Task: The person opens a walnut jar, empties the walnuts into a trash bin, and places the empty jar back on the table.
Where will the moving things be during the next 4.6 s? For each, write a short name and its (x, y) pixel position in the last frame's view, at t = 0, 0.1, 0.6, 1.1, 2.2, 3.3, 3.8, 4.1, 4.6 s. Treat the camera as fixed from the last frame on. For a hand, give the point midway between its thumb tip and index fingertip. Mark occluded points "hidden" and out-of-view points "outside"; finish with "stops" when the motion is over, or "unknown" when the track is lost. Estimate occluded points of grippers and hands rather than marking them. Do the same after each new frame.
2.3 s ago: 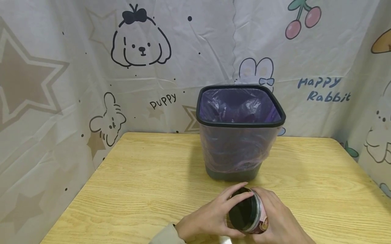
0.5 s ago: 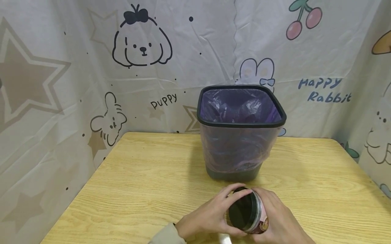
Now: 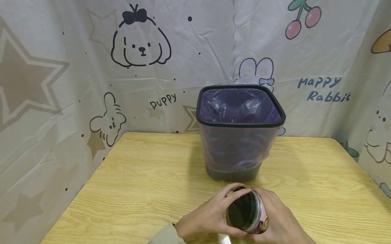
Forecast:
clear plastic jar with pink label: (259, 212) (259, 212) (259, 212) (259, 211) (267, 194) (284, 176) (287, 169) (292, 161) (304, 137)
black round jar lid: (242, 209) (241, 209) (240, 208) (238, 207) (228, 207) (223, 215) stops
bunch of walnuts: hidden hidden hidden hidden (263, 192) (280, 174) (283, 166) (287, 158) (300, 135)
left hand: (246, 209) (246, 209) (244, 207) (242, 206) (233, 207) (225, 201) (194, 131) (196, 103) (199, 106)
right hand: (245, 208) (245, 208) (246, 207) (245, 207) (263, 192) (279, 176) (283, 170) (288, 162) (301, 141)

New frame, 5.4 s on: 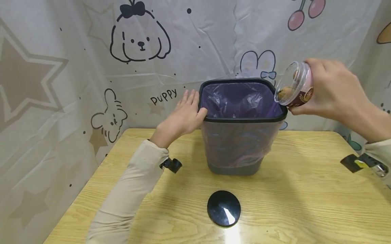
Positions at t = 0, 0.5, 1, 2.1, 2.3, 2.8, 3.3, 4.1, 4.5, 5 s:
clear plastic jar with pink label: (296, 85) (291, 82) (288, 83) (280, 84) (276, 84) (272, 83) (272, 84) (274, 84) (277, 84) (295, 82)
bunch of walnuts: (287, 92) (276, 86) (277, 94) hidden hidden hidden hidden hidden hidden hidden
right hand: (296, 89) (291, 84) (289, 84) (280, 83) (277, 84) (272, 82) (271, 82) (274, 84) (279, 84) (295, 87)

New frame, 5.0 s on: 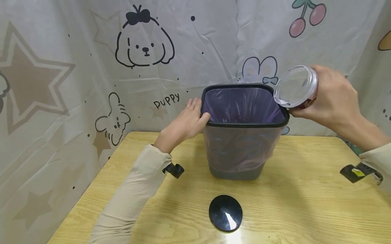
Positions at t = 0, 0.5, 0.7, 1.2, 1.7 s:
clear plastic jar with pink label: (296, 87) (314, 128) (305, 150) (278, 189) (265, 197)
right hand: (296, 93) (304, 129) (298, 150) (274, 185) (261, 195)

